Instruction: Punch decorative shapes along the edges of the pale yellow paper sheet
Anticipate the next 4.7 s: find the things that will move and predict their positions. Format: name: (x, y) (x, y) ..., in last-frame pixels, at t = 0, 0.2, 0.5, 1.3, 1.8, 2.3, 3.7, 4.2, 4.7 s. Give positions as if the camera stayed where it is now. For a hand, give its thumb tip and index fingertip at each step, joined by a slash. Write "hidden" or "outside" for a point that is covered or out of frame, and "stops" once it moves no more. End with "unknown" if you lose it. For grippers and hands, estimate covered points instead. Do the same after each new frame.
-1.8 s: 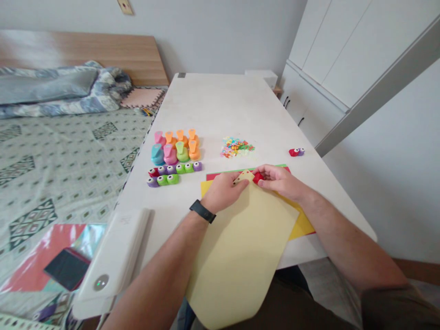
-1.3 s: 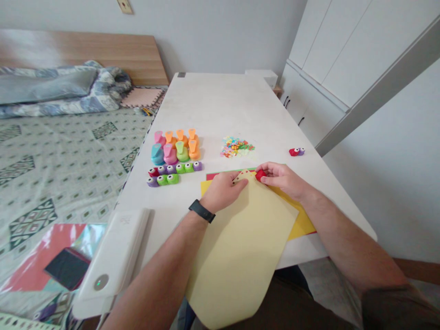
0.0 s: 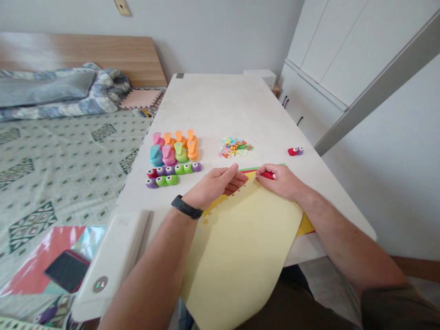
left hand: (242, 167)/(247, 182) (251, 182)/(251, 180) (252, 184)/(251, 185) (251, 183)/(252, 188) (250, 184)/(250, 189) (249, 187)/(249, 189) (248, 183)/(246, 186) (245, 164)/(244, 169) (248, 159)/(244, 161)

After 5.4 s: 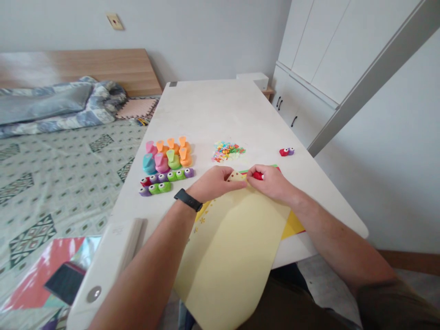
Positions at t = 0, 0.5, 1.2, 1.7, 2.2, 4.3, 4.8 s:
pale yellow paper sheet: (234, 249) (233, 242) (242, 230) (243, 234) (243, 236) hidden hidden
small red craft punch: (257, 176) (262, 168) (258, 162) (252, 167) (248, 170) (173, 187) (172, 186)
left hand: (246, 184)/(237, 187) (230, 182)/(228, 187) (221, 176)/(222, 175) (229, 183)/(229, 180) (230, 184)/(232, 184) unknown
right hand: (249, 179)/(248, 180) (260, 165)/(254, 163) (256, 162)/(254, 155) (250, 172)/(247, 159) (247, 177)/(244, 164) (173, 187)/(175, 187) (174, 185)/(175, 185)

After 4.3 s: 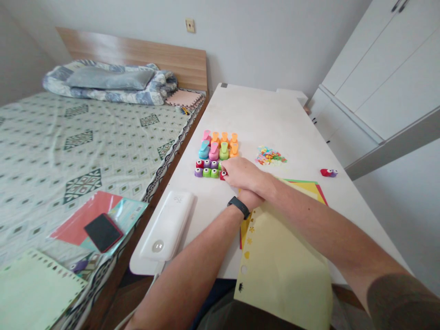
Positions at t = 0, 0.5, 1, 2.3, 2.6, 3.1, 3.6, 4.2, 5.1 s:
pale yellow paper sheet: hidden hidden (282, 247) (286, 242) (285, 240) stops
small red craft punch: (325, 172) (325, 172) (325, 172) (290, 175) (288, 175) (288, 175) (288, 176) (287, 180) (291, 180)
right hand: (227, 174)/(226, 174) (226, 172)/(225, 173) (259, 160)/(260, 157) (292, 180)/(293, 175) (289, 180)/(291, 175) (288, 181)/(291, 175) (288, 182)/(291, 176) (286, 188)/(283, 177) (291, 188)/(286, 177)

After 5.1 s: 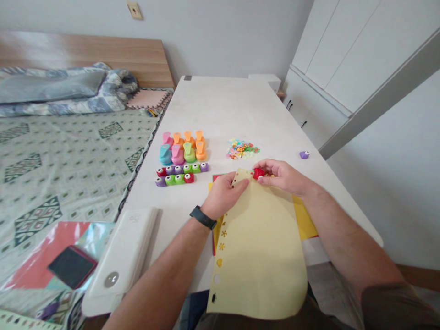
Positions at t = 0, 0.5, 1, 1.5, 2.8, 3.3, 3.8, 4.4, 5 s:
small red craft punch: (258, 173) (259, 174) (258, 174) (254, 177) (251, 178) (253, 174) (257, 167) (261, 155) (257, 152)
left hand: (251, 182)/(251, 184) (251, 182)/(252, 185) (254, 182)/(253, 182) (260, 187)/(256, 181) (256, 187)/(253, 181) (254, 187)/(249, 182) (247, 183)/(245, 187) stops
right hand: (258, 182)/(254, 171) (257, 182)/(254, 173) (256, 182)/(254, 174) (256, 185)/(251, 179) (252, 186)/(247, 180) (252, 182)/(249, 175) (259, 166)/(255, 164) (260, 148)/(258, 155) (256, 146)/(254, 152)

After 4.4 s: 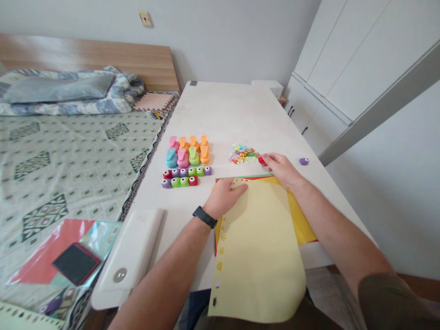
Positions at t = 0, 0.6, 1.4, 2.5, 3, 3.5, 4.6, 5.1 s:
small red craft punch: (263, 160) (259, 157) (242, 159) (201, 179) stops
small purple craft punch: (304, 161) (304, 161) (304, 161) (304, 161) (304, 161) (304, 161) (273, 163) (258, 173)
right hand: (262, 154)/(260, 160) (258, 153)/(256, 157) (241, 156)/(241, 156) (195, 181)/(203, 180) (201, 179)/(202, 179) (213, 165)/(215, 164) (275, 164)/(278, 161) (258, 179)/(256, 168)

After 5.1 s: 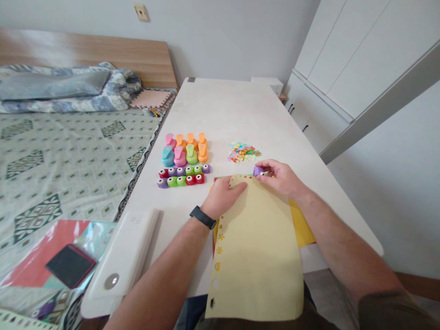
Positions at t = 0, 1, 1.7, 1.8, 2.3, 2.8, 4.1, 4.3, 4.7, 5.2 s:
small purple craft punch: (258, 171) (258, 176) (258, 176) (258, 177) (258, 178) (258, 178) (256, 181) (256, 181) (255, 181) (259, 175)
left hand: (249, 185)/(247, 188) (249, 185)/(248, 187) (249, 185)/(249, 184) (249, 185)/(249, 184) (248, 186)/(247, 185) (249, 186)/(249, 186) (258, 190)/(251, 181) (258, 189)/(251, 181) (257, 189)/(251, 182) (250, 184)/(249, 181)
right hand: (258, 178)/(256, 166) (257, 183)/(255, 172) (255, 185)/(253, 174) (256, 184)/(252, 174) (258, 183)/(253, 175) (257, 184)/(254, 177) (256, 188)/(252, 181) (256, 188)/(252, 181) (255, 188)/(251, 181) (257, 181)/(253, 173)

